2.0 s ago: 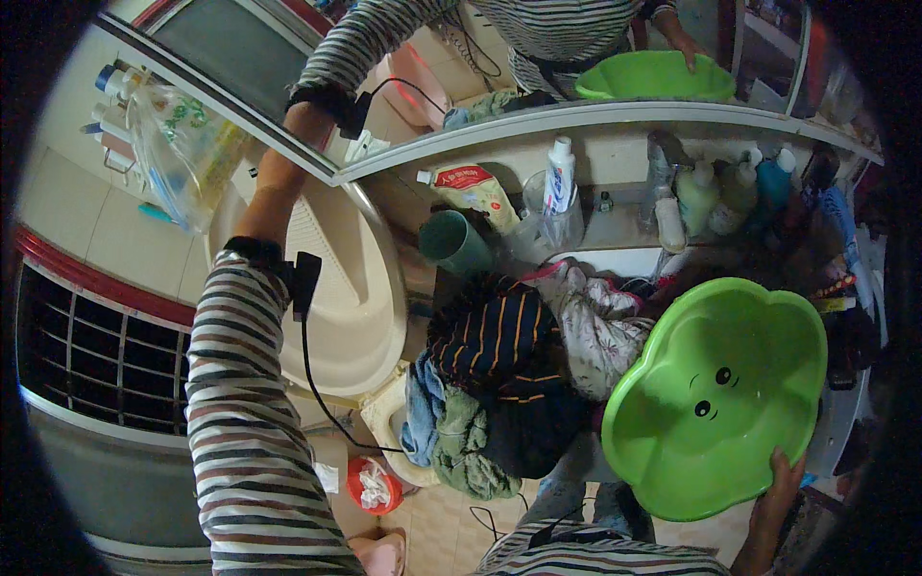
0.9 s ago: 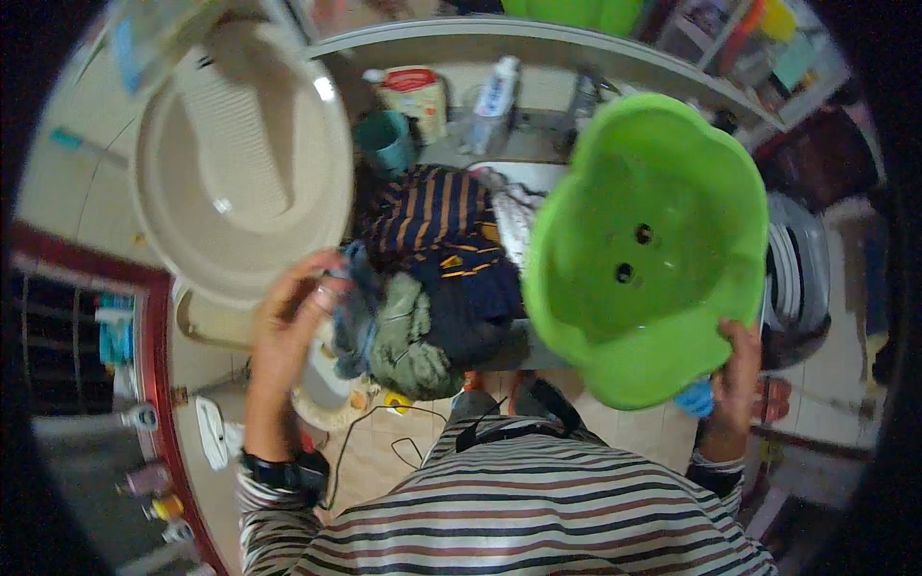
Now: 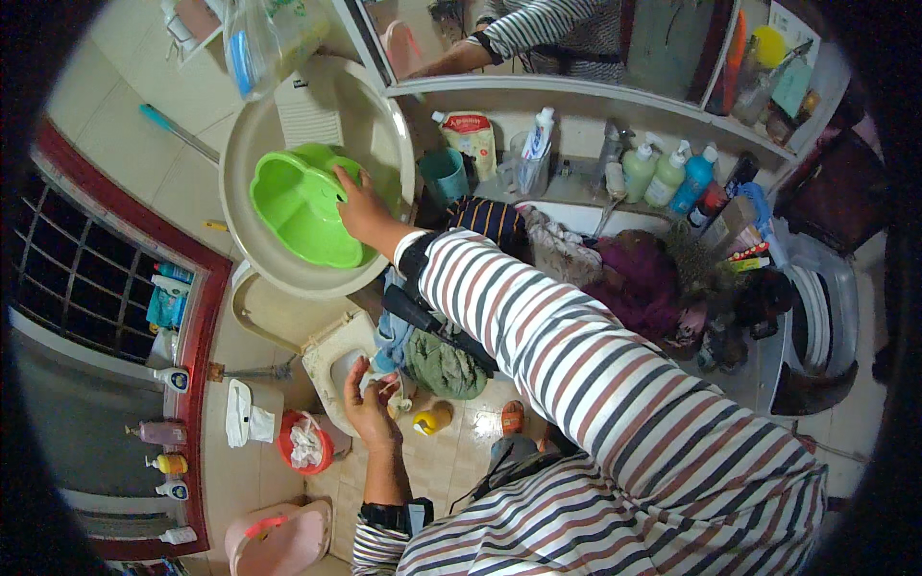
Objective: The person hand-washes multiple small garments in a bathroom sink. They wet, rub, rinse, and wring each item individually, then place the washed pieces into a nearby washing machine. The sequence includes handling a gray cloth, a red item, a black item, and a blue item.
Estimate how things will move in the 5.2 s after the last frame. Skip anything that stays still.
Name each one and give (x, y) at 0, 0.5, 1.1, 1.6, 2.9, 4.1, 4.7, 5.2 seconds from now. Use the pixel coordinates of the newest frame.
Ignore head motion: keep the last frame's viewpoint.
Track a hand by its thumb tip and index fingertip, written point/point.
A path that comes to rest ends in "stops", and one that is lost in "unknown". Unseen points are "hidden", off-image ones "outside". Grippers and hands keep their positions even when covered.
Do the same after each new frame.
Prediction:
white floral garment: (559, 248) (559, 248) (559, 248) (560, 246) (550, 181) (437, 273) (406, 346) (406, 346)
purple garment: (638, 281) (638, 281) (631, 302) (626, 296) (632, 227) (559, 245) (416, 277) (433, 270)
green polka-dot garment: (689, 256) (689, 256) (689, 256) (682, 254) hidden (546, 205) (559, 231) (618, 222)
brown garment: hidden hidden hidden hidden hidden (658, 260) (632, 256) (626, 262)
pale pink garment: hidden hidden hidden hidden (625, 303) (611, 283) (598, 301) (598, 301)
left hand: (371, 381)/(360, 359) (365, 373)/(353, 352) (590, 327)/(592, 299) (580, 328)/(591, 262) (534, 63)/(510, 56) (528, 288)/(543, 248) (389, 245)/(366, 218) (547, 256)/(540, 221)
right hand: (344, 208)/(340, 166) (522, 285)/(510, 261) (630, 293)/(661, 243) (629, 312)/(646, 253) (683, 169)/(663, 157) (596, 310)/(588, 309) (646, 273)/(641, 268) (633, 284)/(626, 278)

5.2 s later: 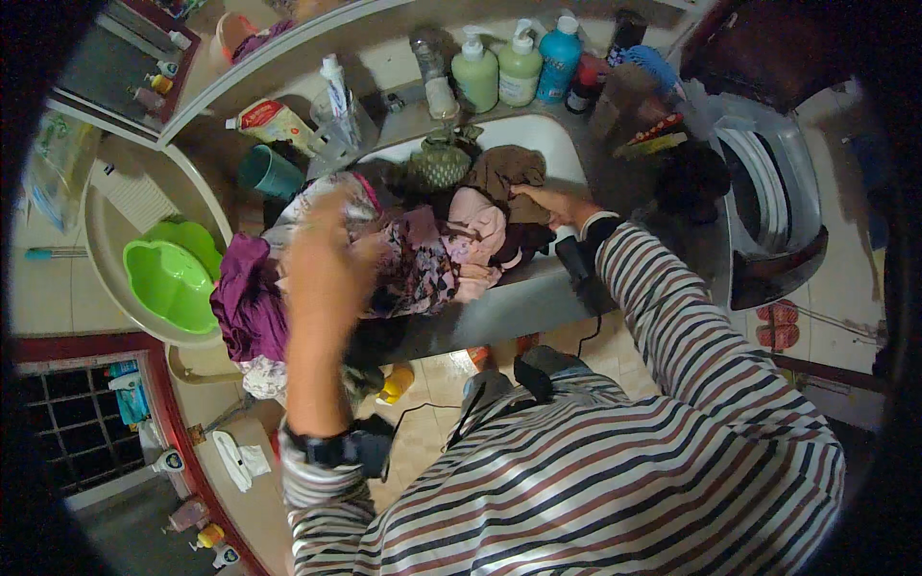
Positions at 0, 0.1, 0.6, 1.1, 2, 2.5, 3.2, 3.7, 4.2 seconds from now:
green polka-dot garment: (436, 161) (436, 161) (461, 158) (429, 161) (205, 221) (192, 226) (191, 230) (182, 243) hidden
brown garment: (507, 176) (511, 173) (509, 184) (498, 190) (268, 205) (266, 213) (262, 217) (262, 217) hidden
pale pink garment: (475, 238) (475, 238) (454, 230) (404, 272) (327, 299) (340, 270) stops
bundle of blue, navy and red clothes: hidden hidden hidden hidden (460, 205) (461, 221) (476, 224) (436, 173) (164, 252)
left hand: (367, 235)/(346, 197) (449, 209)/(431, 171) (456, 199)/(439, 172) (411, 202)/(401, 149) (205, 257)/(188, 220) (185, 265)/(166, 221) (193, 261)/(179, 232) (158, 289)/(157, 260) (124, 374)/(117, 319)
right hand: (522, 198)/(516, 191) (521, 200)/(511, 188) (516, 203)/(507, 200) (532, 193)/(517, 195) (299, 220)/(325, 214) (464, 248)/(450, 191) (499, 207)/(498, 176) (497, 129)/(480, 110) (165, 184)/(177, 168)

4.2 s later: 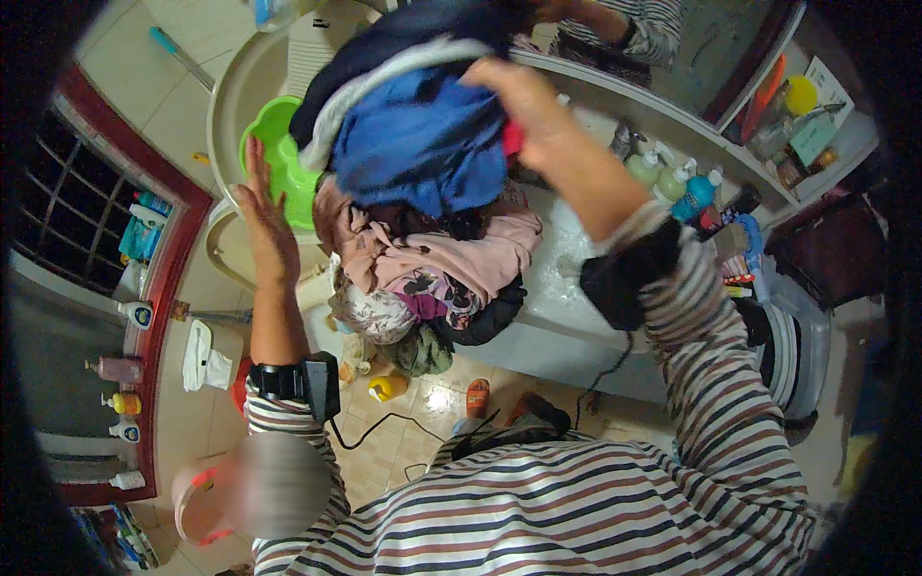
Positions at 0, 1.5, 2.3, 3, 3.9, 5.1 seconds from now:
bundle of blue, navy and red clothes: (411, 122) (418, 167) (438, 175) (405, 177) stops
dark gray socks: (693, 357) (693, 357) (693, 357) (646, 311) (572, 279) (559, 278)
left hand: (244, 181)/(262, 135) (459, 222)/(469, 162) (439, 172)/(454, 126) (531, 260)/(550, 225) (549, 272)/(554, 276) (540, 262)/(552, 266)
right hand: (467, 80)/(463, 77) (474, 197)/(488, 162) (690, 389)/(705, 374) (640, 304)/(637, 303) (584, 264)/(591, 259) (567, 287)/(576, 277)

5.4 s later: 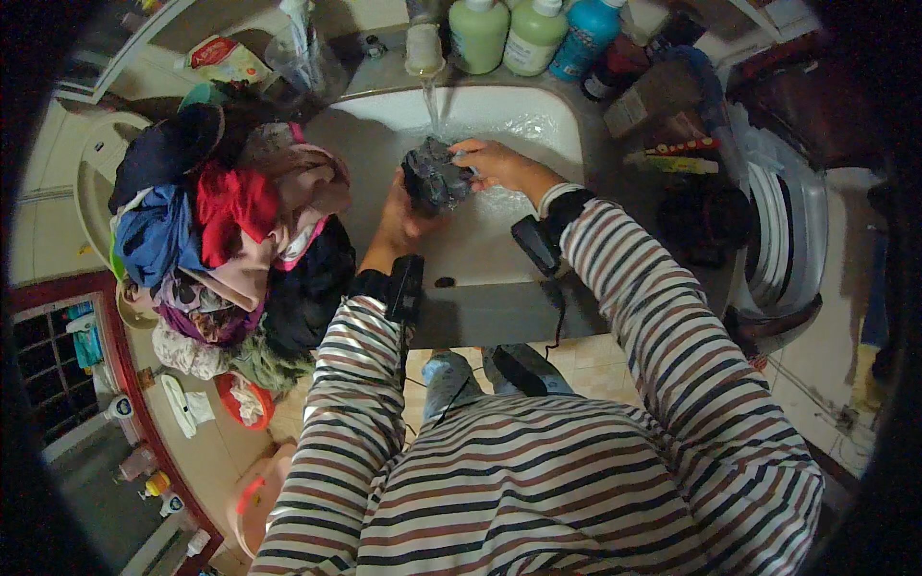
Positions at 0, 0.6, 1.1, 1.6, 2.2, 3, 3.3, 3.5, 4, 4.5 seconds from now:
dark gray socks: (435, 176) (434, 196) (435, 193) (466, 205) (446, 214) (462, 198) (449, 209) (453, 207) stops
left hand: (410, 172)/(432, 163) (420, 195)/(406, 186) (421, 200)/(394, 190) (424, 207)/(423, 210) (404, 191)/(427, 196) (417, 196)/(424, 200) (415, 181)/(446, 192) (413, 178)/(442, 183) (422, 202)/(425, 206) (412, 180)/(430, 192)
right hand: (456, 161)/(449, 157) (480, 210)/(456, 202) (481, 211)/(465, 188) (512, 230)/(511, 208) (440, 215)/(445, 212) (502, 192)/(504, 167) (448, 222)/(448, 199) (423, 220)/(436, 221) (495, 168)/(508, 142) (470, 177)/(484, 157)

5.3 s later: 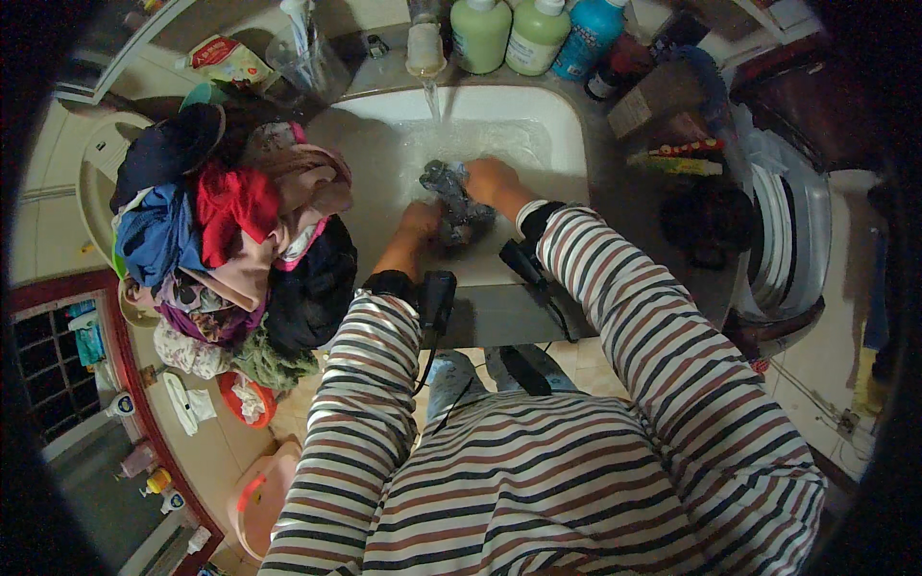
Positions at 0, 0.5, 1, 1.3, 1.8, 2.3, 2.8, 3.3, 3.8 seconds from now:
dark gray socks: (458, 209) (473, 204) (451, 215) (470, 207) (504, 237) stops
light blue-gray sock: (439, 179) (441, 160) (424, 178) (417, 189) (429, 161) (457, 185) (469, 193) (475, 192) (473, 169)
left hand: (444, 205)/(434, 216) (425, 154)/(429, 143) (412, 164)/(421, 149) (407, 162)/(403, 151) (382, 149)/(398, 138) (386, 156)/(407, 147) (399, 160)/(416, 148) (459, 178)/(453, 144) (445, 177)/(423, 145)
right hand: (461, 180)/(470, 171) (452, 154)/(452, 156) (437, 159)/(434, 158) (466, 160)/(458, 161) (457, 191)/(449, 195) (517, 169)/(504, 177) (521, 184)/(517, 171) (521, 178)/(521, 160) (499, 148)/(500, 155)

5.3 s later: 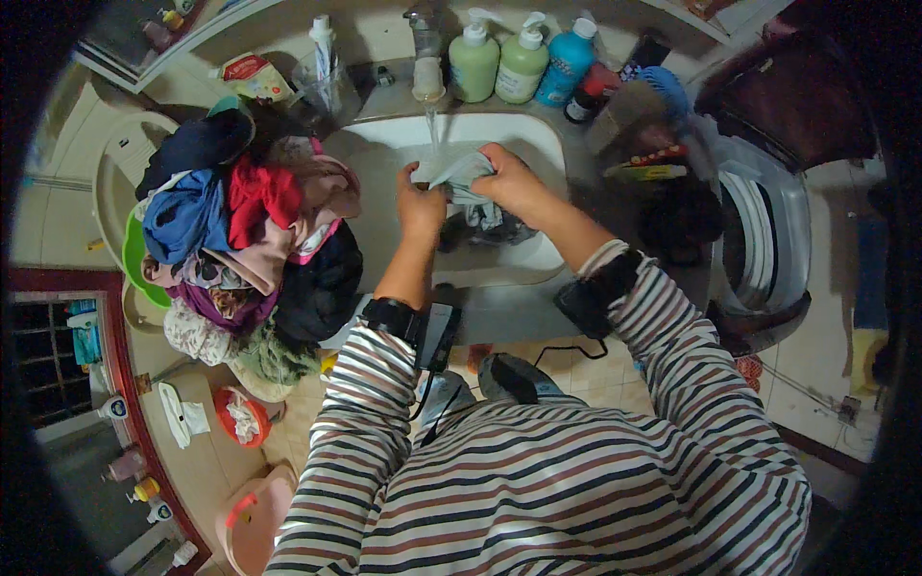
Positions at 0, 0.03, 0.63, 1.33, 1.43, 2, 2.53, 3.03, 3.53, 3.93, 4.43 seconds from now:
dark gray socks: (487, 230) (487, 230) (487, 230) (487, 230) (487, 230) (487, 230) (487, 230) (487, 230) (487, 230) (487, 230) (447, 219)
light blue-gray sock: (462, 174) (461, 172) (461, 202) (472, 222) (468, 201) (467, 194) (450, 187) (440, 161) (442, 165) (518, 147) hidden
light blue-gray sock: (483, 215) (483, 215) (483, 215) (483, 215) (483, 215) (483, 215) (483, 215) (483, 215) (483, 215) (453, 180) (430, 210)
left hand: (444, 188)/(424, 169) (446, 190)/(427, 172) (460, 211)/(435, 202) (457, 211)/(436, 192) (461, 208)/(442, 183) (444, 169)/(450, 155) (413, 176)/(411, 183) (395, 180)/(382, 174) (421, 197)/(405, 176) (460, 214)/(450, 191) (479, 251)/(480, 232)
right hand: (470, 177)/(472, 166) (471, 182)/(478, 168) (476, 197)/(476, 176) (468, 209)/(463, 193) (475, 211)/(476, 188) (488, 180)/(470, 173) (478, 181)/(467, 181) (500, 154)/(497, 146) (473, 126)/(467, 118) (536, 90)/(534, 76) (446, 186)/(458, 174)

